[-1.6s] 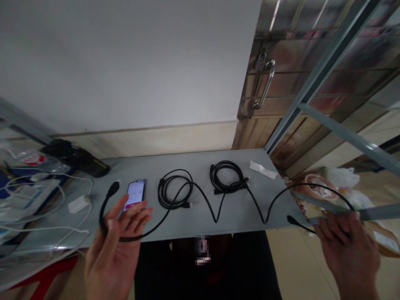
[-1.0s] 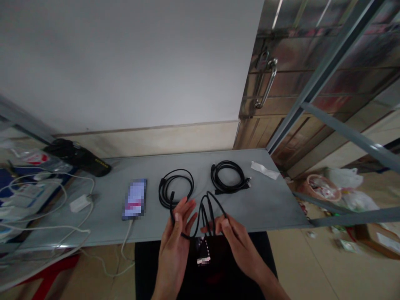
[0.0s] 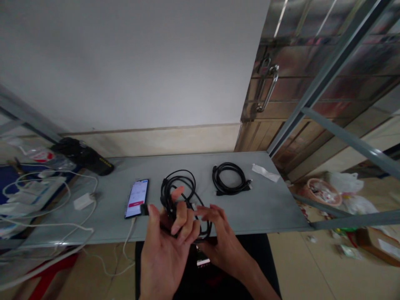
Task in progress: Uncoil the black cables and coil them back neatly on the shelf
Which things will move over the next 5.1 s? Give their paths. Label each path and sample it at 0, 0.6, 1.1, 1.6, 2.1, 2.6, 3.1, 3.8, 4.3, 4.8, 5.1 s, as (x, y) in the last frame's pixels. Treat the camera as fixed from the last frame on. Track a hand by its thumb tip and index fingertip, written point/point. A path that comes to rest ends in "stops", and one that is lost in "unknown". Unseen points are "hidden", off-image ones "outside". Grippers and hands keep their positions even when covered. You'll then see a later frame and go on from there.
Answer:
thick black cable: (182, 217) (196, 207) (196, 207) (192, 215) (192, 201) (179, 188) stops
left hand: (161, 201)/(183, 192) (216, 215)/(218, 210) (204, 230)/(199, 206) (186, 235)/(194, 212) (181, 238)/(204, 216) (166, 206)/(183, 198) (169, 209)/(179, 200) (158, 206)/(164, 195) (157, 206)/(163, 196) (161, 207)/(168, 199) (228, 198)/(231, 186)
right hand: (197, 240)/(195, 222) (196, 217)/(195, 218) (198, 210)/(191, 226) (192, 217)/(181, 227) (204, 209)/(202, 213) (189, 201)/(188, 203) (218, 256)/(215, 249) (201, 254)/(205, 236) (204, 249)/(205, 236) unknown

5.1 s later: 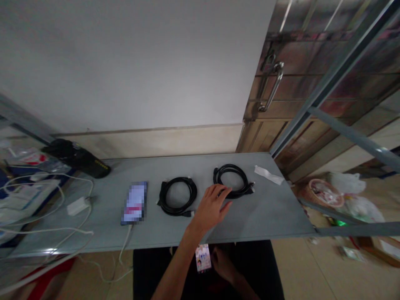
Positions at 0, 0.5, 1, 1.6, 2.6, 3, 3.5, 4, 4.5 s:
thick black cable: (232, 180) (232, 179) (208, 171) (191, 211) (218, 225) (224, 240) (217, 222) (203, 225) (153, 214)
left hand: (230, 203)/(233, 190) (236, 191)/(237, 190) (201, 177)/(205, 175) (174, 232)/(181, 227) (197, 226)/(199, 207) (131, 232)/(138, 211) (167, 234)/(175, 211) unknown
right hand: (212, 256)/(210, 258) (213, 267)/(210, 261) (211, 256)/(207, 258) (211, 254)/(209, 258) (265, 224)/(253, 220) (340, 231)/(323, 224) (270, 224)/(260, 228) (218, 244)/(214, 262) (203, 241)/(199, 239)

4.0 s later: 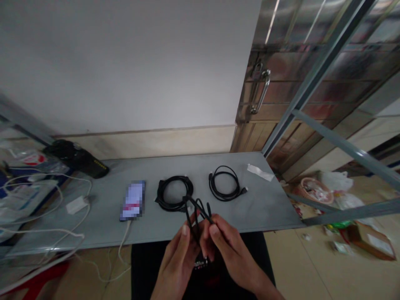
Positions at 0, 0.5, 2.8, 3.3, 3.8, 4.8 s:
thick black cable: (198, 217) (151, 204) (173, 188) stops
right hand: (210, 226)/(206, 243) (197, 226)/(194, 226) (206, 255)/(207, 254) (216, 259)/(215, 262) (227, 239)/(226, 242) (220, 197)/(224, 198)

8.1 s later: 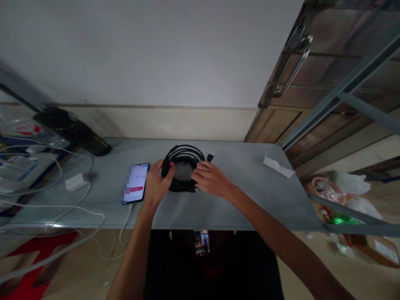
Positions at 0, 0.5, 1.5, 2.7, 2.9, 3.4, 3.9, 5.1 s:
thin black cable: (184, 162) (183, 172) (198, 172) stops
left hand: (173, 167)/(172, 165) (173, 174)/(167, 162) (177, 152)/(182, 155) (197, 165)/(199, 155) (190, 162)/(192, 154) unknown
right hand: (194, 181)/(192, 184) (194, 185)/(191, 179) (210, 155)/(210, 149) (224, 146)/(221, 156) (222, 146)/(220, 156) (213, 152)/(216, 164) (213, 154)/(220, 167) (228, 146)/(222, 162)

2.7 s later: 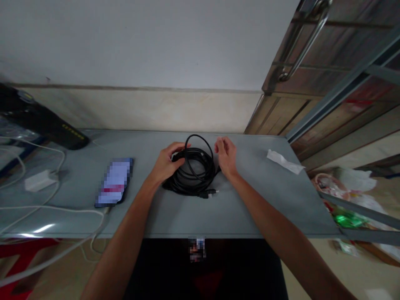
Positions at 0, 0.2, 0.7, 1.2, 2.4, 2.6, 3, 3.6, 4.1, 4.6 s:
left hand: (189, 159)/(190, 147) (179, 155)/(183, 146) unknown
right hand: (220, 135)/(217, 149) (219, 135)/(216, 149) (207, 143)/(212, 158) (207, 145)/(216, 161) (226, 135)/(219, 155) (224, 136)/(218, 156) (224, 136)/(218, 156) (222, 136)/(217, 156) (218, 139)/(216, 156) (166, 194)/(171, 176)

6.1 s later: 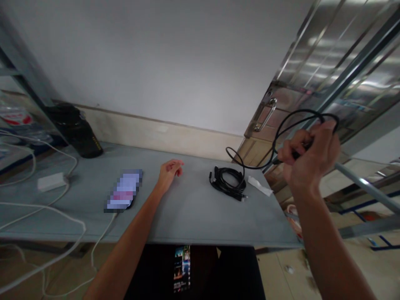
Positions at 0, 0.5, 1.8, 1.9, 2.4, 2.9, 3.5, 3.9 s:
thin black cable: (289, 137) (253, 185) (220, 216) (204, 211) (183, 211) (181, 190) (185, 187) (181, 190)
left hand: (184, 160)/(184, 167) (207, 239)/(219, 249) (164, 219)/(165, 224) (172, 216)/(174, 217) (177, 204)/(174, 201) (175, 188)/(166, 183) (169, 193)/(166, 185) (190, 209)/(186, 202)
right hand: (332, 117)/(314, 139) (292, 190)/(279, 209) (274, 204)/(263, 205) (238, 214)/(230, 213) (201, 264)/(193, 257) (194, 293)/(188, 272) (195, 281)/(193, 264) (198, 279)/(193, 270)

